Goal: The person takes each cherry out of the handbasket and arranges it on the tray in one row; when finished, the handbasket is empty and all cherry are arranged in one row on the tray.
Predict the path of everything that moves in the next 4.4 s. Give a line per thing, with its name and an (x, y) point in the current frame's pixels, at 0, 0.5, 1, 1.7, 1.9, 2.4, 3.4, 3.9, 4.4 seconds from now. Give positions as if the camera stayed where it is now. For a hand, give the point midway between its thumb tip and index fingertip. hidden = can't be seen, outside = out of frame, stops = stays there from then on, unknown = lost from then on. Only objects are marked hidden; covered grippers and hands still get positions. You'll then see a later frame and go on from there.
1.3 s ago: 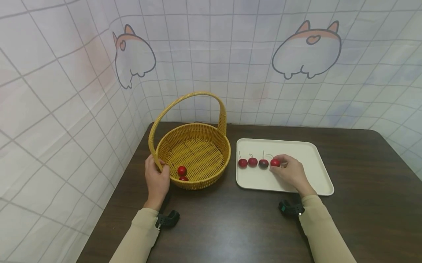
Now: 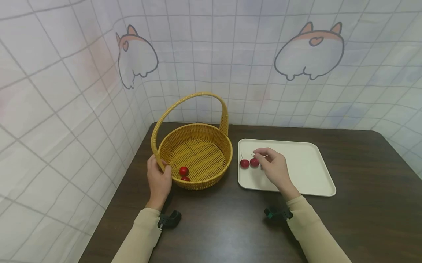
red cherry: (184, 171) (184, 171) (184, 171) (184, 171) (184, 172) (188, 169) (215, 156) (239, 154) (259, 155)
right hand: (253, 152) (217, 151) (191, 156) (184, 167) (185, 169) (186, 168) (211, 157) (233, 154) (253, 155)

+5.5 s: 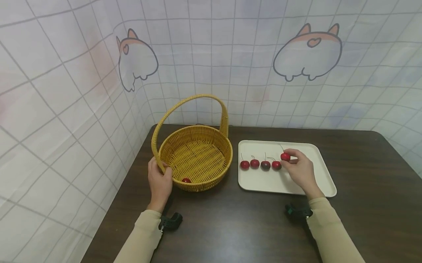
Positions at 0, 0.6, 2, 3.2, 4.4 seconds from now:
red cherry: (286, 156) (288, 164) stops
right hand: (280, 155) (282, 162) (287, 155) (217, 158) (186, 176)

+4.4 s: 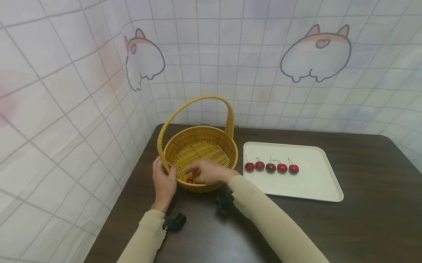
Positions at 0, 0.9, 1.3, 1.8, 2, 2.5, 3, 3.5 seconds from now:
red cherry: (190, 181) (192, 181) (195, 170) (212, 157) (222, 154) (248, 156) (278, 155) (306, 163)
right hand: (190, 176) (191, 179) (194, 170) (209, 157) (219, 154) (243, 154) (272, 153) (299, 160)

